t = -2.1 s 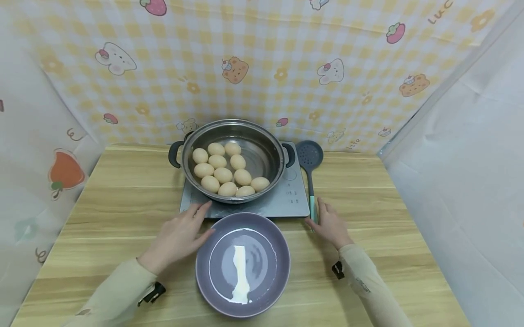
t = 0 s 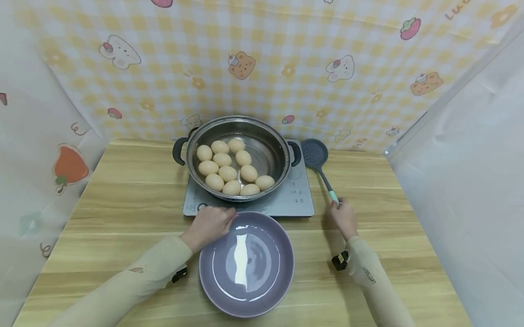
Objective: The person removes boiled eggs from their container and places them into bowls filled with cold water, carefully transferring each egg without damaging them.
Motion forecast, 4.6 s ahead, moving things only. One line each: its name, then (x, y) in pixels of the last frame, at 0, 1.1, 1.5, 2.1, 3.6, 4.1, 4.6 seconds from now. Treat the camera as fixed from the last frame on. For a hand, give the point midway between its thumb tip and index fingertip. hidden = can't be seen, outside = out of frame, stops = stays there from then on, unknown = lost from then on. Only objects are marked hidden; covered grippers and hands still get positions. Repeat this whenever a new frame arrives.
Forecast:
gray slotted spoon with mint handle: (322, 173) (312, 149) (292, 150) (278, 161) (265, 174) (266, 175) (270, 169)
light brown egg: (249, 173) (249, 173) (249, 173) (249, 173) (236, 174) (232, 168) (236, 158)
right hand: (334, 202) (352, 189) (341, 183) (329, 187) (308, 194) (307, 194) (317, 189)

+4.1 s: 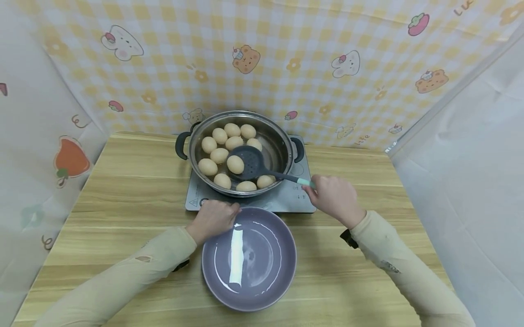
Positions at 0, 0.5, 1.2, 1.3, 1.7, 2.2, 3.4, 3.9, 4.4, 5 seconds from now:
gray slotted spoon with mint handle: (269, 172) (274, 165) (288, 175) (292, 180) (302, 204) (306, 223) (292, 241) (290, 241) (292, 233) (290, 178)
light brown egg: (236, 164) (240, 154) (250, 162) (253, 167) (262, 193) (267, 218) (259, 250) (263, 262) stops
right hand: (310, 191) (321, 186) (349, 206) (355, 213) (374, 243) (374, 266) (348, 269) (349, 266) (353, 261) (349, 219)

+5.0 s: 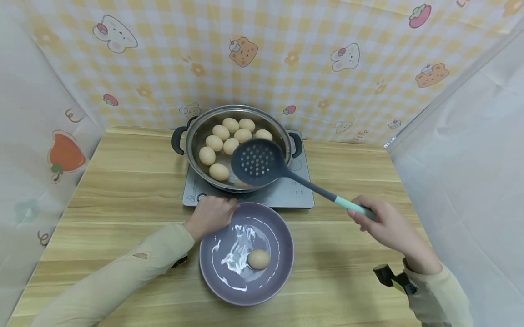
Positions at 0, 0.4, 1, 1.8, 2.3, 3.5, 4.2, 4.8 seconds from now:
gray slotted spoon with mint handle: (288, 174) (277, 145) (265, 137) (253, 160) (246, 168) (246, 170) (271, 168) (287, 183)
light brown egg: (231, 146) (231, 146) (231, 146) (221, 164) (213, 170) (221, 172) (246, 167) (259, 185)
right hand: (347, 215) (322, 183) (302, 169) (296, 187) (292, 189) (294, 192) (323, 195) (353, 220)

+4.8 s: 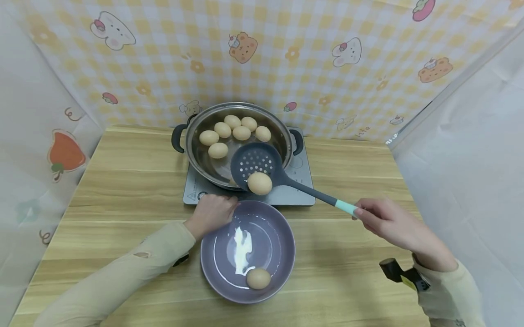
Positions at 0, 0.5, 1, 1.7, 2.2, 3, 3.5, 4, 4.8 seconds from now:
gray slotted spoon with mint handle: (287, 181) (297, 207) (298, 227) (294, 236) (298, 227) (296, 174) (276, 146) (258, 148) (242, 168)
light brown egg: (260, 183) (268, 213) (270, 236) (263, 254) (251, 239) stops
light brown egg: (218, 150) (218, 150) (218, 150) (218, 150) (218, 150) (218, 150) (218, 150) (218, 150) (215, 173)
right hand: (355, 218) (370, 246) (366, 260) (356, 260) (359, 255) (354, 220) (321, 179) (302, 177) (288, 192)

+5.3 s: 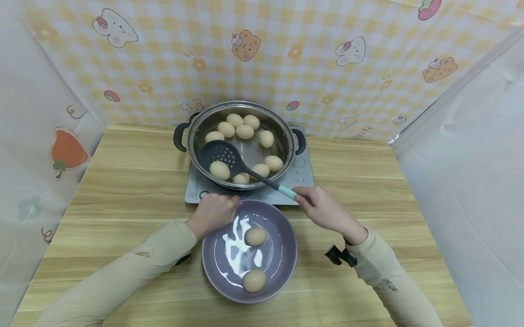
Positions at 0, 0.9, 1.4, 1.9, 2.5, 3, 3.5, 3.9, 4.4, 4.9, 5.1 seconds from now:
gray slotted spoon with mint handle: (246, 169) (252, 172) (267, 168) (290, 183) (303, 209) (300, 232) (293, 242) (297, 234) (306, 189) (290, 154) (289, 154)
light brown egg: (219, 170) (220, 167) (235, 161) (255, 180) (267, 211) (266, 240) (263, 260) (274, 262) stops
right hand: (290, 200) (299, 199) (319, 203) (354, 227) (372, 254) (367, 270) (358, 268) (361, 264) (371, 232) (345, 182) (341, 179)

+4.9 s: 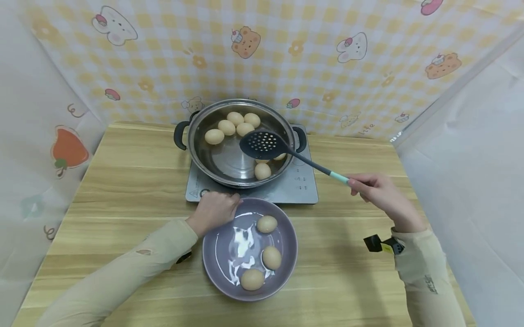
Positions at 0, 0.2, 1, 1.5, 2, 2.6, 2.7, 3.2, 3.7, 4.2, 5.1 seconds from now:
gray slotted spoon with mint handle: (291, 153) (289, 152) (280, 171) (263, 175) (259, 174) (264, 168) (268, 167) (291, 176) (315, 211) (319, 220) (315, 218)
light brown egg: (263, 171) (263, 171) (250, 176) (234, 174) (230, 171) (231, 163) (233, 161) (254, 173) (278, 213) (283, 225) (264, 246)
right hand: (346, 180) (342, 177) (333, 190) (313, 195) (308, 199) (317, 198) (322, 199) (362, 221) (390, 257) (390, 264) (383, 252)

